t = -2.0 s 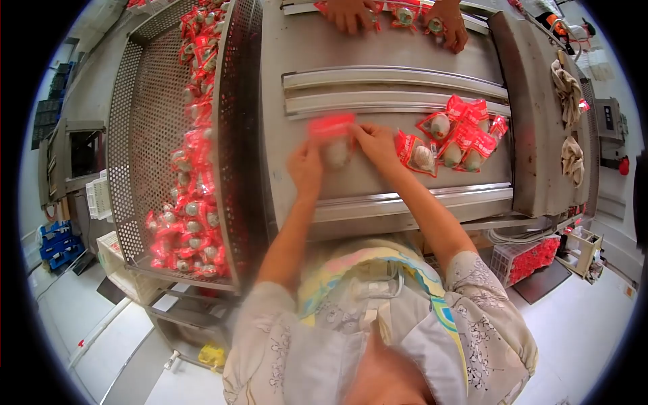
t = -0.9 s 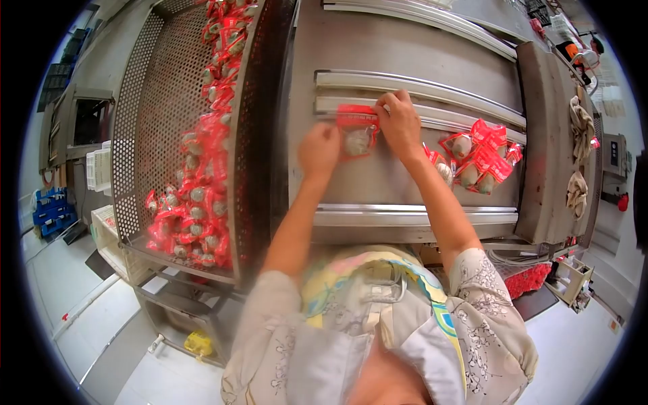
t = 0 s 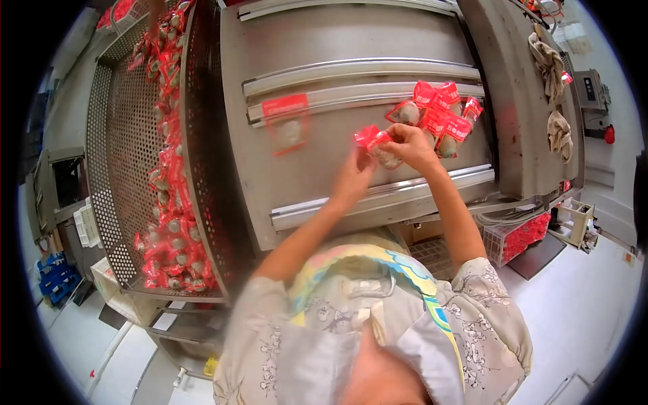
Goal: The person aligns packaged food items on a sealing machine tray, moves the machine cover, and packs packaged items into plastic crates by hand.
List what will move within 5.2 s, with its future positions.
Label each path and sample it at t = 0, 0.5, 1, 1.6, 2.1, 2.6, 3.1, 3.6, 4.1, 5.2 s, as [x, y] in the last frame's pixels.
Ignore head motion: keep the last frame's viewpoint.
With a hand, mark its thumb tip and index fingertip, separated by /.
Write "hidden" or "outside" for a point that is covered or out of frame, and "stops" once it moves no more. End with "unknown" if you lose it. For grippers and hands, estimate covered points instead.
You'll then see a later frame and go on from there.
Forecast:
red and clear egg packet: [379, 147] [357, 142] [346, 141] [340, 122] [332, 112] stops
red and clear egg packet: [405, 113] [405, 113] [405, 113] [405, 113] [405, 113] [408, 113] [394, 154] [378, 176] [331, 201] [299, 191]
left hand: [376, 158]/[370, 152] [336, 136]/[344, 138] [320, 139]/[327, 142] [347, 136]/[318, 117] [340, 136]/[345, 118] [373, 160]/[376, 140] [391, 145]/[396, 158] [374, 179]/[377, 180] [324, 211]/[328, 202] [282, 206]/[275, 192]
right hand: [379, 145]/[382, 142] [372, 129]/[368, 134] [354, 120]/[358, 127] [361, 107]/[361, 111] [345, 93]/[351, 92] [417, 99]/[427, 94] [393, 180]/[399, 176] [397, 169]/[386, 185] [348, 195]/[345, 202] [319, 196]/[328, 194]

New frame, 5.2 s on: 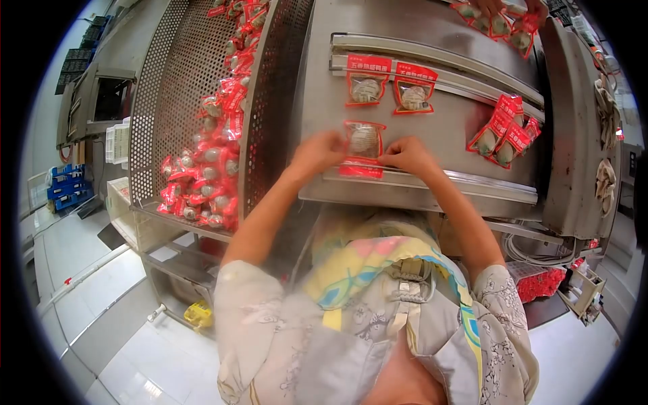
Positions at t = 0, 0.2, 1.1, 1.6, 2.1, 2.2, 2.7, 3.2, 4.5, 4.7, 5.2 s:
red and clear egg packet: [362, 148] [363, 148] [377, 147] [377, 147] [377, 147] [377, 147] [377, 147] [377, 147] [367, 150] stops
red and clear egg packet: [489, 136] [489, 136] [493, 142] [459, 162] [448, 162] [433, 149] [408, 143] [408, 149] [403, 152] [400, 151] [409, 153]
left hand: [341, 158]/[337, 143] [348, 158]/[341, 140] [454, 167]/[450, 167] [462, 154]/[462, 163] [451, 163]/[446, 162] [426, 165]/[419, 158] [396, 162]/[396, 132] [391, 157]/[395, 133] [368, 184]/[381, 177] [369, 183]/[384, 176] [439, 184]/[438, 165]
right hand: [380, 160]/[388, 162] [401, 154]/[404, 149] [503, 132]/[508, 134] [497, 169]/[495, 173] [467, 169]/[460, 172] [454, 165]/[454, 169] [424, 163]/[434, 163] [428, 160]/[432, 161] [411, 187]/[407, 181] [408, 188]/[406, 182] [522, 144]/[528, 146]

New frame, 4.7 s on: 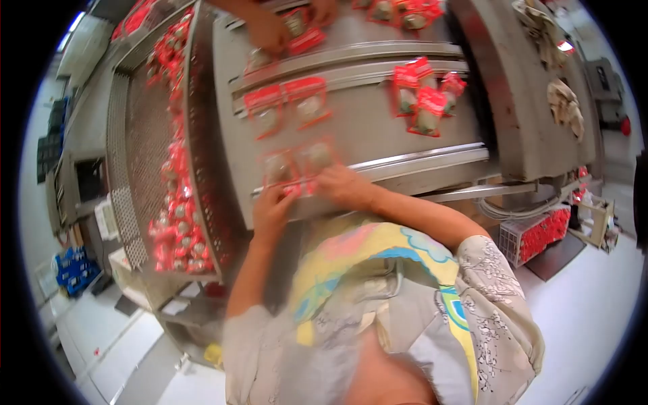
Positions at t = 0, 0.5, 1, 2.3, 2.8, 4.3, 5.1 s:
red and clear egg packet: [427, 112] [427, 117] [391, 154] [369, 142] [371, 149] stops
red and clear egg packet: [406, 91] [406, 91] [406, 91] [406, 91] [406, 91] [393, 91] [362, 105]
left hand: [288, 201]/[296, 191] [344, 181]/[337, 164] [381, 141]/[389, 146] [355, 151]/[346, 130] [372, 168]/[366, 152] [384, 89]/[384, 90] [342, 103]/[350, 108]
right hand: [326, 193]/[321, 189] [433, 105]/[443, 104] [415, 143]/[414, 153] [386, 150]/[392, 150] [385, 150]/[389, 150] [408, 92]/[406, 91] [370, 96]/[378, 101]

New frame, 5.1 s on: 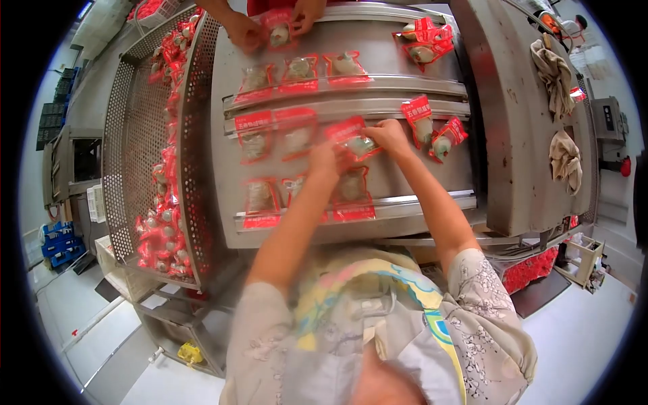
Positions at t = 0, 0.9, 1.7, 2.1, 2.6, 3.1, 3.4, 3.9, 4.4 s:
red and clear egg packet: [353, 141] [343, 124] stops
red and clear egg packet: [420, 122] [420, 122] [420, 122] [419, 118] [405, 125] [392, 139] [390, 140] [392, 126] [385, 117]
red and clear egg packet: [447, 140] [447, 140] [446, 131] [452, 141] [447, 156] stops
left hand: [332, 138]/[340, 143] [354, 155]/[354, 131] [330, 127]/[318, 105] [420, 132]/[409, 126] [396, 117]/[399, 121] [378, 129]/[380, 134] [373, 132]/[376, 139] [402, 137]/[377, 115] [394, 140]/[399, 125]
right hand: [362, 132]/[370, 137] [364, 110]/[370, 105] [419, 142]/[430, 130] [428, 146]/[447, 128] [424, 131]/[419, 127] [409, 123]/[408, 134] [401, 126]/[407, 137] [411, 118]/[408, 122] [400, 98]/[406, 96]

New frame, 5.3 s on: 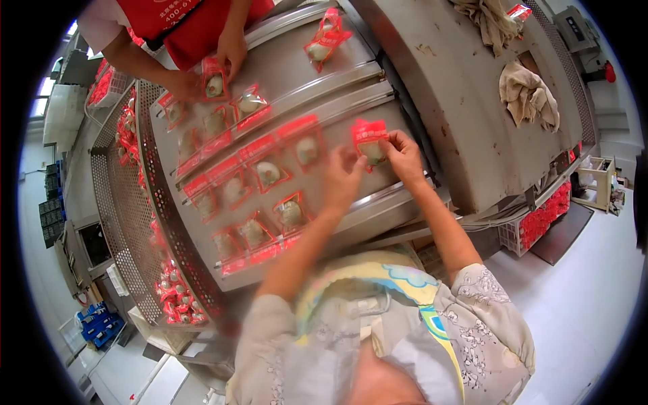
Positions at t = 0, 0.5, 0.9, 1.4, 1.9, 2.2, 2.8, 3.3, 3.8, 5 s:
red and clear egg packet: [371, 143] [366, 140] [367, 139] [353, 123] [343, 117] [343, 122] [343, 128] [340, 123] stops
left hand: [358, 153]/[350, 148] [356, 142]/[354, 144] [351, 138]/[357, 145] [340, 129]/[339, 130] [361, 145]/[359, 130] [368, 141]/[366, 128] [371, 157]/[349, 138] [346, 166]/[345, 158] [211, 100]/[220, 97] [433, 315]/[432, 303]
right hand: [379, 140]/[380, 142] [379, 134]/[373, 133] [375, 126]/[377, 129] [363, 111]/[366, 116] [348, 98]/[358, 96] [349, 99]/[360, 94] [426, 37]/[394, 31] [424, 86]/[394, 90] [385, 86]/[368, 98] [474, 353]/[472, 349]

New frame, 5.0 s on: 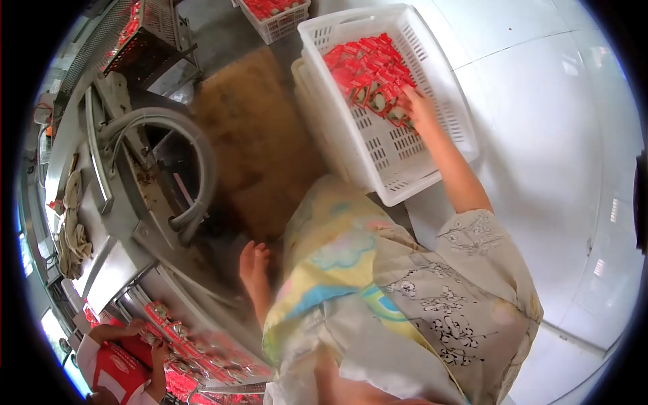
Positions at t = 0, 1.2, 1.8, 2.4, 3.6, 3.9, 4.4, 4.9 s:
red and clear egg packet: hidden hidden hidden [411, 118] [186, 328] [181, 335] [184, 330] [189, 329]
red and clear egg packet: hidden hidden hidden [405, 98] [159, 309] stops
left hand: [257, 251]/[254, 243] [279, 256]/[274, 251] [281, 256]/[272, 253] [273, 247]/[267, 238] [181, 331]/[182, 325] [177, 331]/[179, 324] [186, 338]/[187, 324] [197, 331]/[192, 326]
right hand: [406, 87]/[401, 90] [408, 116]/[406, 94] [404, 123]/[397, 114] [424, 108]/[419, 101] [161, 304]/[157, 300] [170, 335]/[164, 324] [176, 331]/[184, 329] [180, 330]/[186, 321]

